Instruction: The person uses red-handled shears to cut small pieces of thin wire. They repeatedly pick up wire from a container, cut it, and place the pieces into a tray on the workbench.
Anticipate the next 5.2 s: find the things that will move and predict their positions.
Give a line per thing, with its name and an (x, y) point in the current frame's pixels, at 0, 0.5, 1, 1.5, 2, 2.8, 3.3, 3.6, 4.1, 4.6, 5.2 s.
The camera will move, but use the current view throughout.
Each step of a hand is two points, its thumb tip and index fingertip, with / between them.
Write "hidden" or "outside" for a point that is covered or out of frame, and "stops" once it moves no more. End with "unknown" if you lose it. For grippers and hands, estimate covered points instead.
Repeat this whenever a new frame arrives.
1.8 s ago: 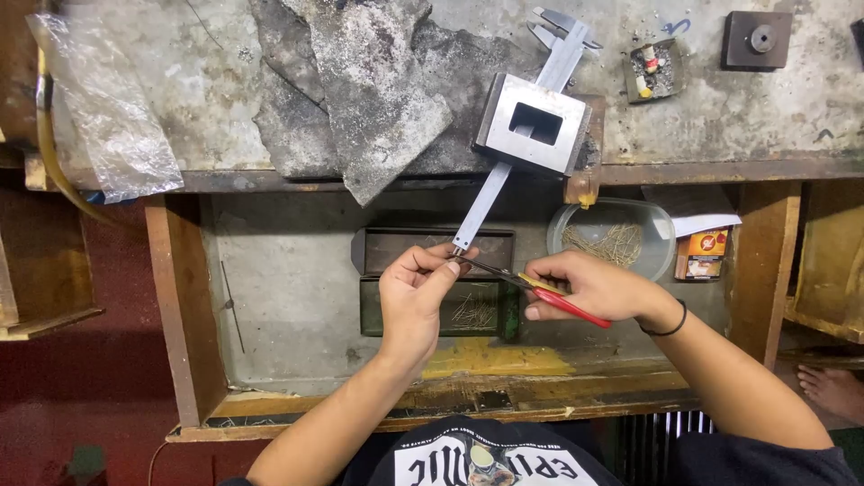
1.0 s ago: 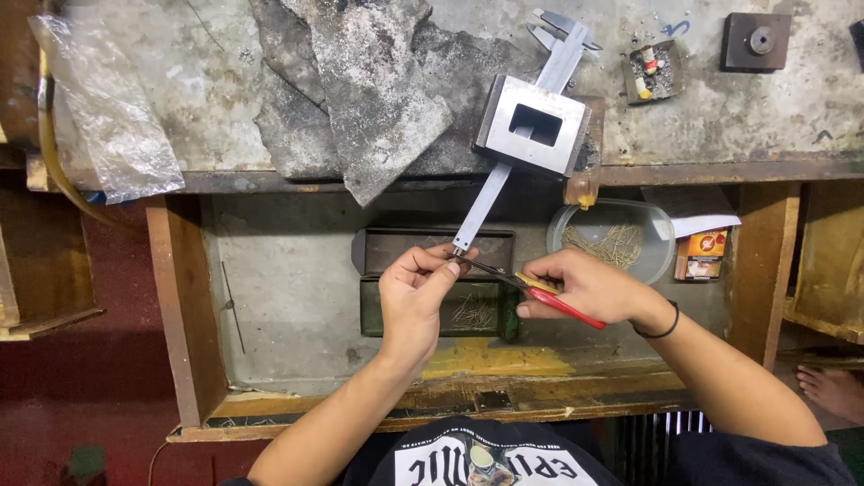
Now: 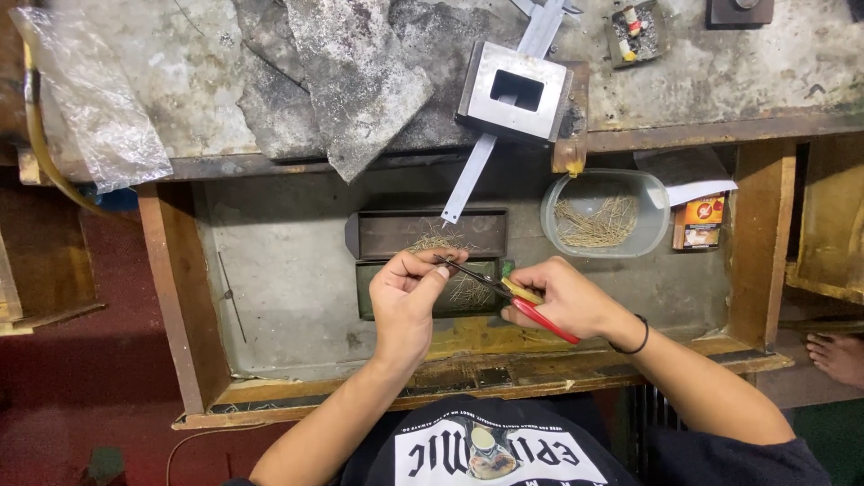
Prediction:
red and yellow handled shears: (508, 292) (503, 284) (504, 279) (539, 283) (627, 260) (828, 216) (832, 213) (832, 212) (839, 212) (709, 213) (684, 205)
small bunch of thin gold wires: hidden hidden hidden hidden hidden hidden hidden hidden hidden (650, 221) (633, 213)
left hand: (447, 269)/(437, 276) (443, 262)/(436, 267) (447, 261)/(443, 266) (453, 278)/(451, 274) (481, 289)/(488, 279) (582, 219)/(579, 223) (582, 211)/(581, 213) (577, 212)/(583, 211) (579, 208)/(582, 209) (639, 221)/(638, 219) (621, 214)/(625, 210)
right hand: (503, 318)/(529, 316) (497, 310)/(525, 311) (494, 303)/(521, 309) (532, 306)/(564, 311) (604, 280)/(615, 283) (754, 223)/(725, 233) (758, 223)/(727, 231) (756, 223)/(727, 232) (764, 221)/(733, 232) (664, 229)/(691, 224) (646, 217)/(665, 213)

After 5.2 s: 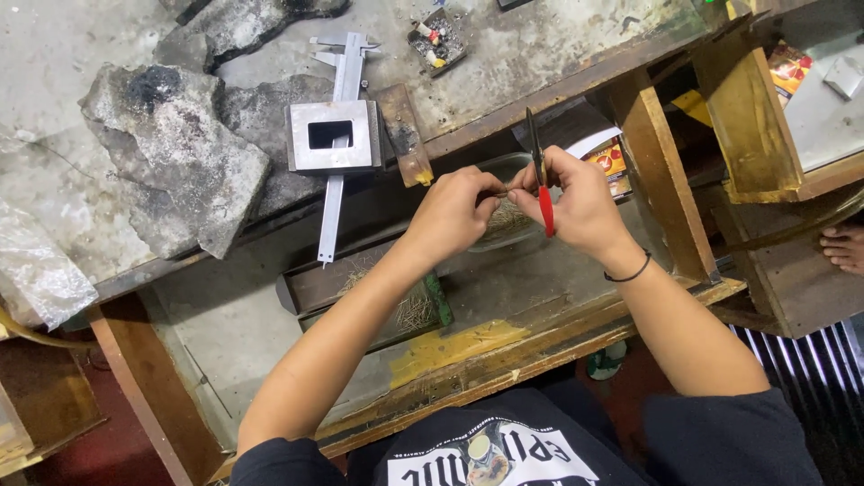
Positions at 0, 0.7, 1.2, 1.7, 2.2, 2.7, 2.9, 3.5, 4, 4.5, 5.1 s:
red and yellow handled shears: (540, 173) (527, 197) (437, 289) (373, 337) (348, 340) (361, 335) (368, 322) (380, 266) (367, 248) (381, 240) (432, 221)
small bunch of thin gold wires: (502, 194) (493, 224) (402, 283) (359, 298) (345, 296) (345, 294) (349, 290) (346, 293) (337, 286) (337, 284) (334, 270)
left hand: (493, 199)/(500, 193) (492, 228)/(499, 220) (403, 289)/(409, 279) (364, 299)/(372, 291) (354, 296)/(364, 288) (349, 293)/(359, 285) (351, 295)/(356, 279) (348, 301)/(352, 296) (341, 292)/(344, 294) (338, 289)/(339, 297) (337, 275)/(332, 283)
right hand: (513, 195)/(527, 185) (493, 231)/(506, 217) (403, 299)/(418, 283) (346, 313)/(362, 315) (325, 304)/(339, 317) (336, 309)/(351, 311) (340, 301)/(354, 301) (349, 288)/(361, 276) (333, 272)/(345, 262) (347, 266)/(360, 252) (400, 246)/(414, 234)

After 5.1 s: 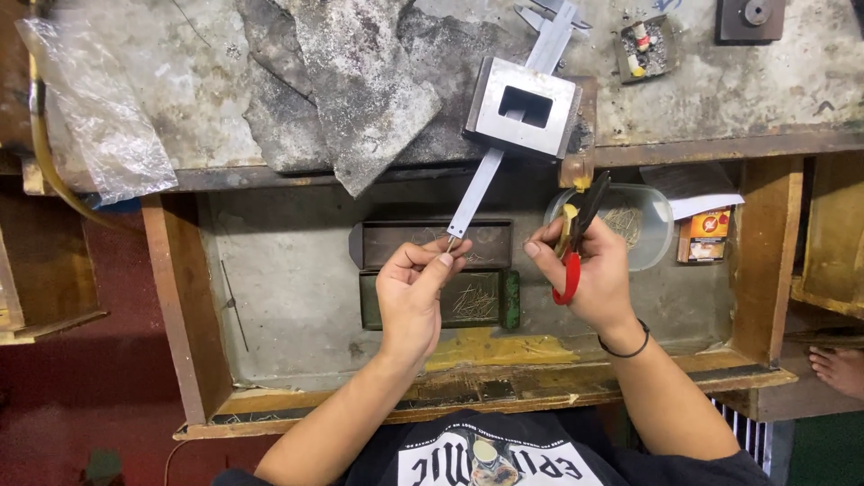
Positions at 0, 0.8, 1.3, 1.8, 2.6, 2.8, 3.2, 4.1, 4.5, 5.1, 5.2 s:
red and yellow handled shears: (574, 235) (574, 240) (553, 277) (535, 279) (524, 275) (522, 274) (519, 281) (515, 297) (513, 298) (503, 296) (501, 295)
small bunch of thin gold wires: (448, 248) (450, 249) (452, 250) (453, 250) (451, 251) (451, 250) (450, 255) (452, 273) (449, 273) stops
left hand: (451, 255)/(443, 261) (452, 256)/(444, 260) (453, 257)/(447, 261) (454, 256)/(447, 260) (452, 258)/(446, 261) (452, 257)/(446, 261) (453, 264)/(445, 268) (454, 279)/(443, 285) stops
right hand: (526, 247)/(547, 240) (529, 246)/(548, 239) (540, 305)/(550, 298) (532, 309)/(551, 302) (516, 303)/(541, 295) (512, 304)/(542, 295) (510, 308)/(544, 305) (514, 324)/(539, 320) (513, 322)/(537, 321) (499, 323)/(528, 324) (500, 322)/(530, 322)

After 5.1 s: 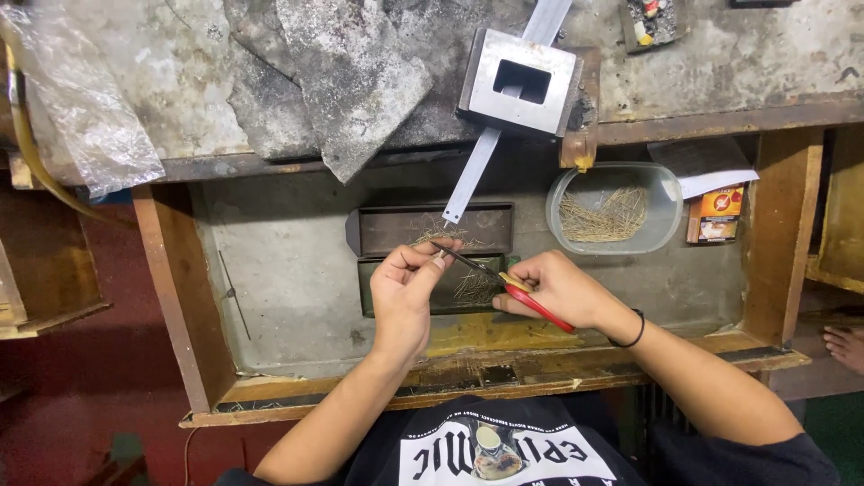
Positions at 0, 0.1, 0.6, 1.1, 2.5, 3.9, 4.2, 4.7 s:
red and yellow handled shears: (504, 279) (502, 278) (507, 280) (576, 281) (811, 192) (681, 186) (673, 184) (644, 183)
small bunch of thin gold wires: hidden hidden hidden hidden hidden (653, 195) (645, 191) (630, 195)
left hand: (443, 260)/(436, 267) (445, 262)/(439, 268) (443, 265)/(441, 270) (462, 260)/(458, 259) (581, 212)/(583, 219) (634, 191)/(639, 197) (633, 188)/(636, 191) (627, 192)/(628, 194)
right hand: (500, 307)/(529, 308) (501, 306)/(532, 306) (502, 300)/(536, 305) (571, 299)/(597, 308) (776, 198)/(761, 211) (661, 223)/(676, 211) (652, 217)/(671, 205) (643, 220)/(656, 200)

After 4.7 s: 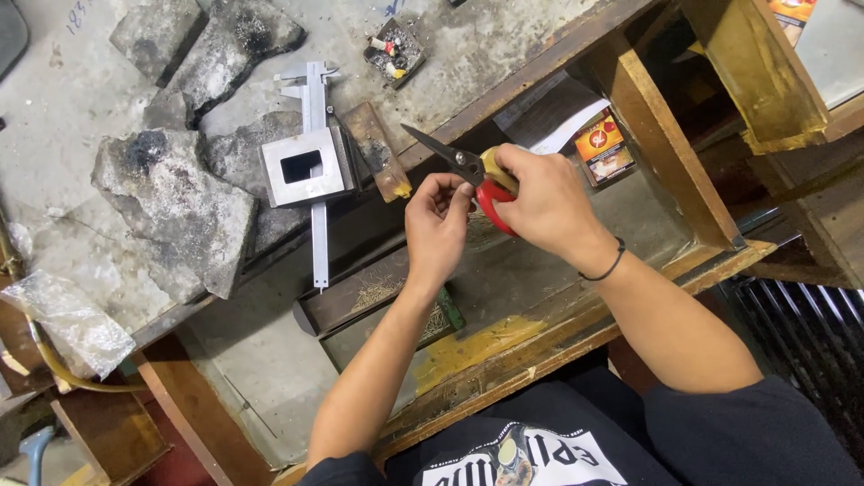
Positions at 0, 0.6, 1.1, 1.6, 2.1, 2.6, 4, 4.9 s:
red and yellow handled shears: (475, 170) (505, 142) (501, 143) (488, 160) (488, 158) (492, 157) (503, 145) (500, 192)
small bunch of thin gold wires: (470, 186) (473, 175) (475, 174) (474, 185) (478, 191) (474, 185) (473, 208) (459, 201)
left hand: (464, 186)/(468, 186) (460, 183)/(465, 180) (471, 186)/(475, 181) (474, 192)/(479, 190) (480, 201)/(477, 184) (479, 195)/(478, 188) (476, 203)/(481, 206) (449, 195)/(458, 193)
right hand: (495, 200)/(494, 178) (491, 179)/(500, 171) (483, 178)/(489, 171) (485, 190)/(492, 181) (489, 188)/(491, 177) (485, 186)/(489, 178) (473, 213)/(479, 200) (466, 200)/(480, 188)

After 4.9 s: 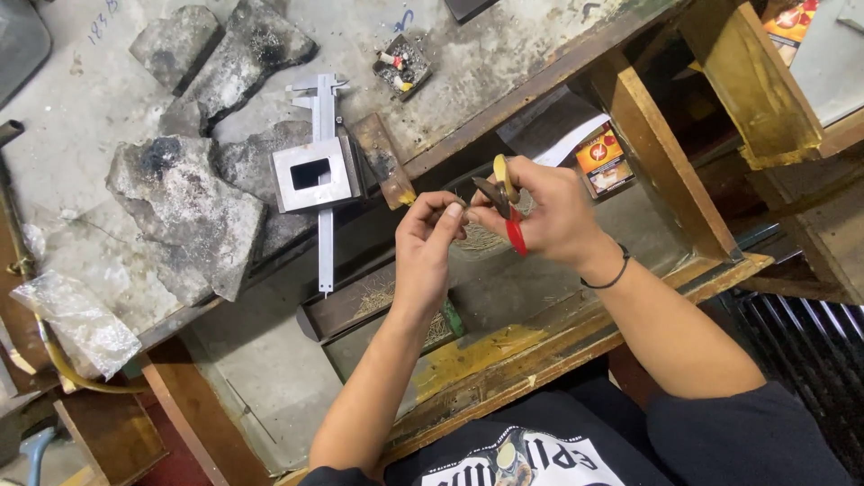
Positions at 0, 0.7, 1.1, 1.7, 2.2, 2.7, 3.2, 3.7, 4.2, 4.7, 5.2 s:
red and yellow handled shears: (502, 203) (487, 220) (482, 231) (475, 235) (471, 242) (482, 233) (483, 235) (486, 244) (415, 273) (392, 247) (396, 250)
small bunch of thin gold wires: (463, 211) (458, 199) (457, 211) (459, 212) (455, 215) (457, 214) (458, 215) (449, 223) (390, 314) (374, 302) (376, 303)
left hand: (453, 205)/(461, 203) (460, 208)/(463, 200) (458, 210)/(464, 202) (459, 215)/(462, 204) (456, 215)/(460, 203) (461, 220)/(459, 215) (460, 218)/(465, 219) (448, 225)/(446, 212) (392, 318)/(389, 311) (374, 311)/(372, 307) (374, 307)/(376, 309)
right hand: (470, 210)/(484, 199) (452, 232)/(479, 212) (445, 228)/(471, 222) (443, 227)/(468, 224) (437, 235)/(461, 230) (444, 224)/(464, 222) (447, 232)/(468, 223) (447, 240)/(461, 236) (390, 313)/(401, 295) (371, 293)/(384, 275) (372, 291)/(387, 275)

